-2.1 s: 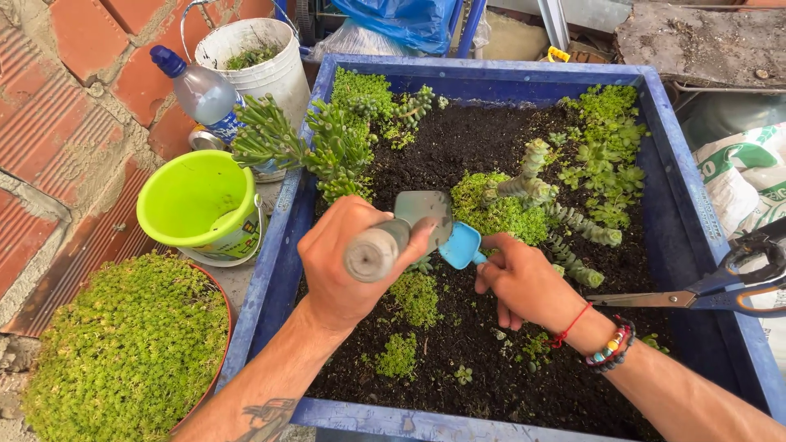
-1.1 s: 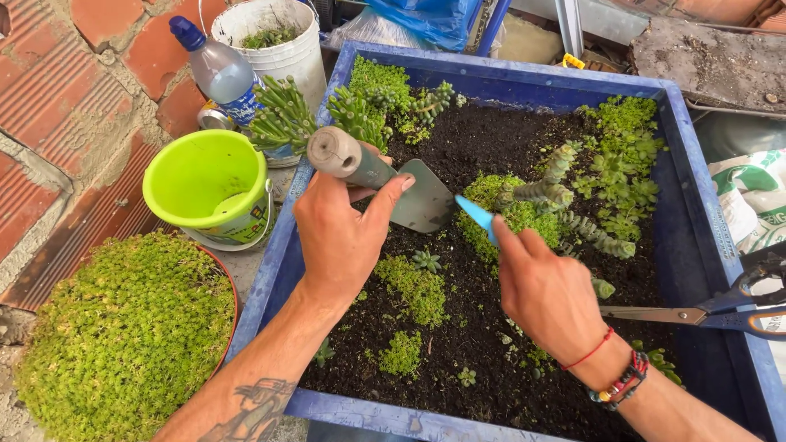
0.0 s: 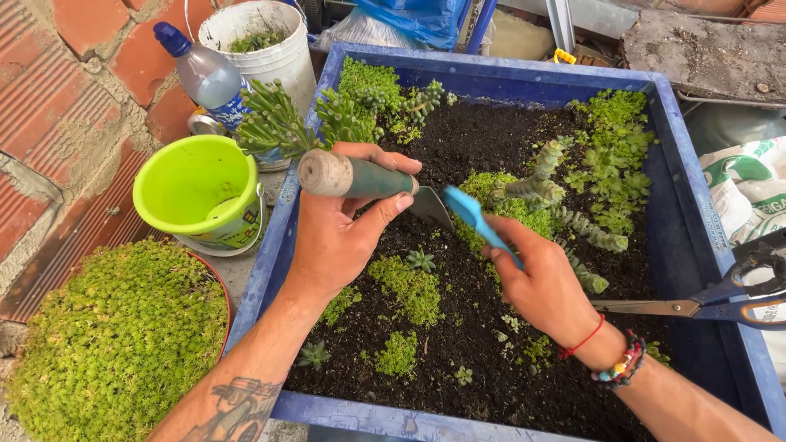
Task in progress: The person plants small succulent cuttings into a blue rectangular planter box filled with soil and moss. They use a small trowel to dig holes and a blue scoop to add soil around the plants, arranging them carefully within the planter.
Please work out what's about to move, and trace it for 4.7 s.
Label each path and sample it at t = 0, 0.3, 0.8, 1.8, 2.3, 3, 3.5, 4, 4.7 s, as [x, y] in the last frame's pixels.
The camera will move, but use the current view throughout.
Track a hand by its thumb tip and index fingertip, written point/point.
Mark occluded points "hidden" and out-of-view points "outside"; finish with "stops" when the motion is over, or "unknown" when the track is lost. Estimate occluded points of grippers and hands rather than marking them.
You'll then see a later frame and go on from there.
metal trowel with green wooden handle: [388, 183] [384, 179] [384, 179] [374, 181] [364, 175] [363, 183] [373, 173] [364, 169] [356, 171]
small blue plastic scoop: [480, 223] [479, 234] [482, 228] [468, 209] [476, 225] [461, 227] [490, 197] [470, 250] [464, 267]
left hand: [405, 203]/[387, 164] [401, 195]/[383, 158] [399, 197]/[384, 160] [392, 185]/[376, 165] [387, 180]/[360, 159] [402, 175]/[347, 169] [389, 178]/[364, 154] [386, 169]/[358, 150] [381, 174]/[353, 154]
right hand: [499, 259]/[484, 226] [502, 260]/[492, 236] [500, 259]/[487, 231] [497, 238]/[478, 220] [500, 256]/[488, 234] [487, 266]/[470, 228] [508, 238]/[493, 204] [501, 265]/[479, 257] [491, 280]/[479, 273]

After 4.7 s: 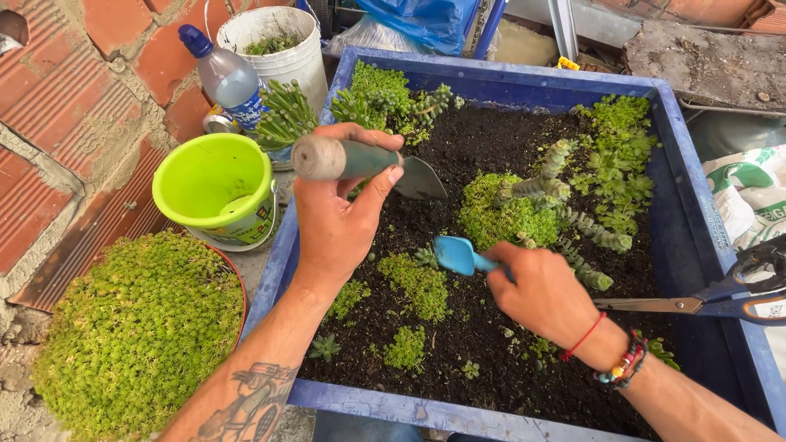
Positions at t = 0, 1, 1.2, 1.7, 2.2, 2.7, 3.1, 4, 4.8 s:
metal trowel with green wooden handle: [377, 161] [383, 164] [392, 166] [384, 158] [403, 177] [415, 188] [426, 201] [426, 212] [428, 212]
small blue plastic scoop: [474, 260] [501, 202] [479, 237] [482, 268] [650, 78] [539, 91] [537, 92] [554, 106] [547, 96]
left hand: [400, 164]/[376, 144] [405, 167]/[381, 143] [410, 167]/[391, 148] [407, 159]/[379, 139] [419, 187]/[398, 154] [409, 201]/[410, 153] [420, 211]/[420, 169] [417, 220]/[418, 183] [419, 219]/[418, 182]
right hand: [501, 273]/[488, 266] [526, 234]/[511, 207] [509, 257]/[488, 244] [517, 273]/[506, 266] [690, 93]/[682, 64] [546, 91]/[554, 82] [541, 102]/[535, 92] [569, 114]/[556, 101] [550, 106]/[557, 96]

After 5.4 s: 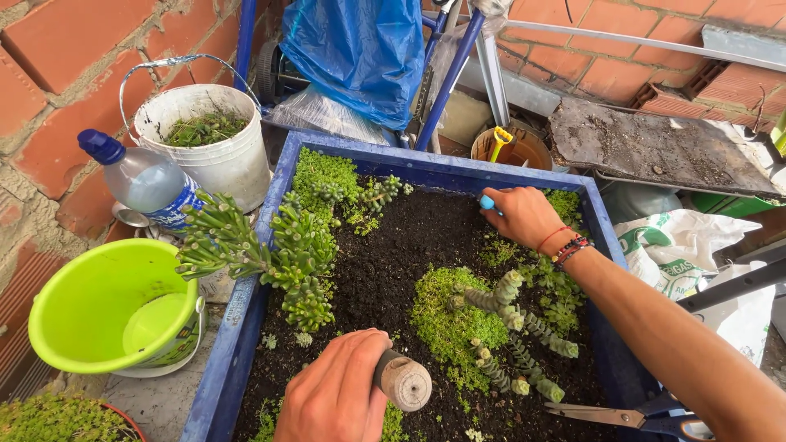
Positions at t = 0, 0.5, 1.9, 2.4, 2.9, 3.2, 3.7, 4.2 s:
small blue plastic scoop: [486, 201] [476, 200] [487, 208] [463, 231] [458, 218] [443, 217] [438, 222] [431, 227]
right hand: [490, 212]/[494, 204] [479, 210]/[480, 205] [488, 214]/[480, 203] [473, 237]/[461, 224] [464, 224]/[449, 213] [452, 223]/[436, 207] [442, 225]/[427, 213] [446, 234]/[426, 217]

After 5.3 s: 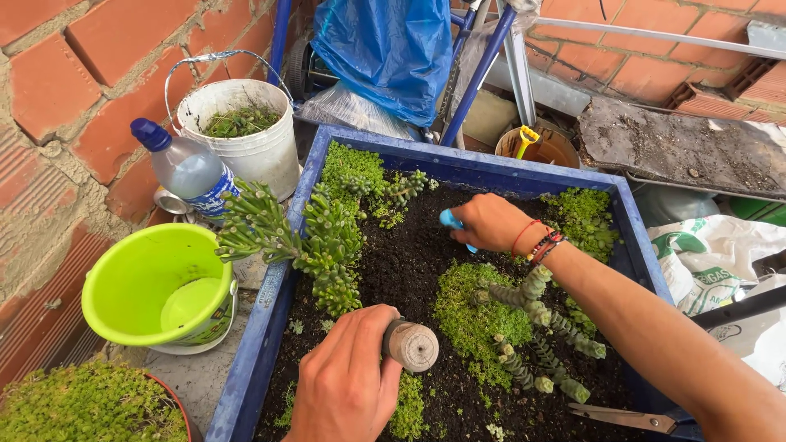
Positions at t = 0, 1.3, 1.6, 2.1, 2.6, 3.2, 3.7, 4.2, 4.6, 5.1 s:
metal trowel with green wooden handle: [402, 340] [400, 343] [400, 341] [397, 340] [404, 342] [402, 346] [398, 345] [375, 333] [366, 330] [367, 334]
small blue plastic scoop: [454, 223] [478, 219] [471, 202] [465, 207] [487, 221] [473, 237] [465, 236] [429, 228] [413, 239] [410, 243]
left hand: [392, 356]/[394, 316] [393, 355]/[391, 322] [392, 355]/[389, 320] [393, 353]/[388, 317] [396, 357]/[395, 319] [396, 358]/[395, 321] [389, 359]/[390, 321] [377, 344]/[368, 311] [368, 342]/[358, 302] [371, 343]/[362, 305]
right hand: [461, 236]/[467, 231] [483, 223]/[485, 221] [476, 212]/[480, 206] [476, 210]/[465, 206] [491, 224]/[478, 212] [483, 248]/[470, 240] [469, 248]/[459, 239] [437, 248]/[442, 237] [424, 246]/[425, 240] [419, 255]/[410, 247]

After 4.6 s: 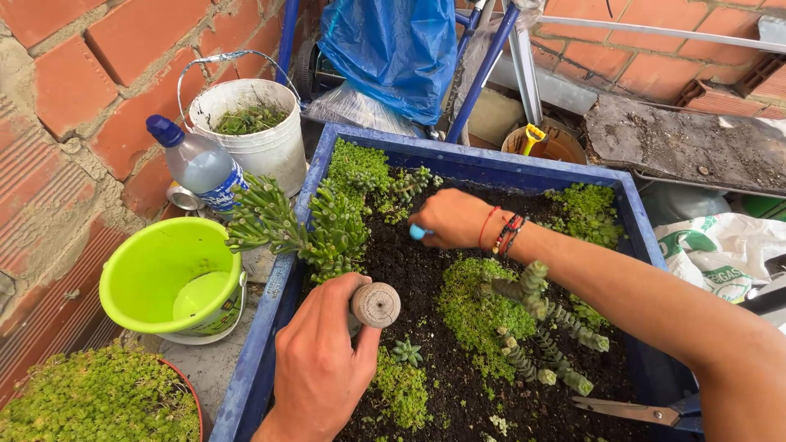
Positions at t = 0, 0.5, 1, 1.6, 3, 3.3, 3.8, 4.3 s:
metal trowel with green wooden handle: [368, 307] [369, 309] [372, 311] [388, 311] [392, 307] [394, 308] [390, 307] [386, 317]
small blue plastic scoop: [418, 231] [414, 234] [423, 222] [463, 211] [457, 213] [444, 224] [451, 210] [469, 220]
left hand: [371, 319]/[361, 279] [374, 320]/[365, 281] [377, 321]/[368, 282] [389, 323]/[380, 290] stops
right hand: [428, 237]/[429, 232] [423, 245]/[414, 237] [434, 233]/[420, 229] [480, 222]/[482, 214] [472, 220]/[468, 210] [449, 238]/[440, 230] [453, 222]/[447, 210] [472, 229]/[470, 220]

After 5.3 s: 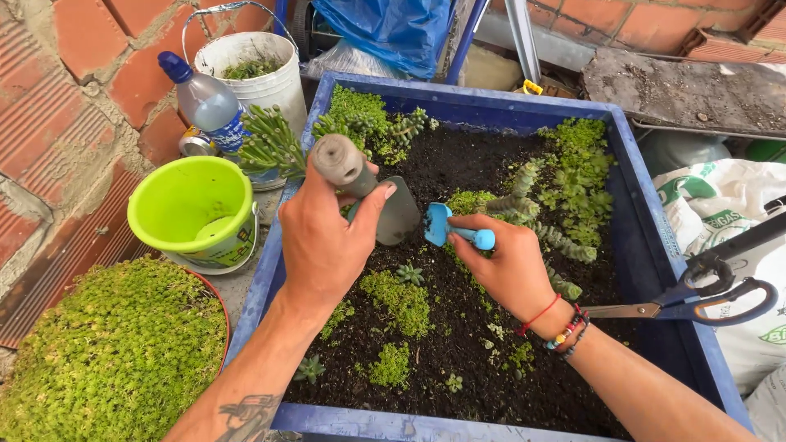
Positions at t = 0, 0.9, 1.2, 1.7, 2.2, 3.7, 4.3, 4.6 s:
metal trowel with green wooden handle: [365, 187] [380, 165] [370, 159] [378, 162] [381, 171] [386, 179] [335, 150] [341, 152]
left hand: [387, 191]/[357, 158] [396, 158]/[356, 133] [392, 151]/[349, 128] [400, 155]/[363, 133] [406, 163]/[370, 151] [412, 174]/[371, 156] [359, 139]/[317, 127] [369, 142]/[324, 129]
right hand: [457, 243]/[453, 224] [452, 244]/[458, 245] [460, 243]/[467, 241] [455, 237]/[462, 238] [449, 238]/[459, 245] [455, 240]/[463, 240] [463, 254]/[454, 250] [474, 247]/[472, 223]

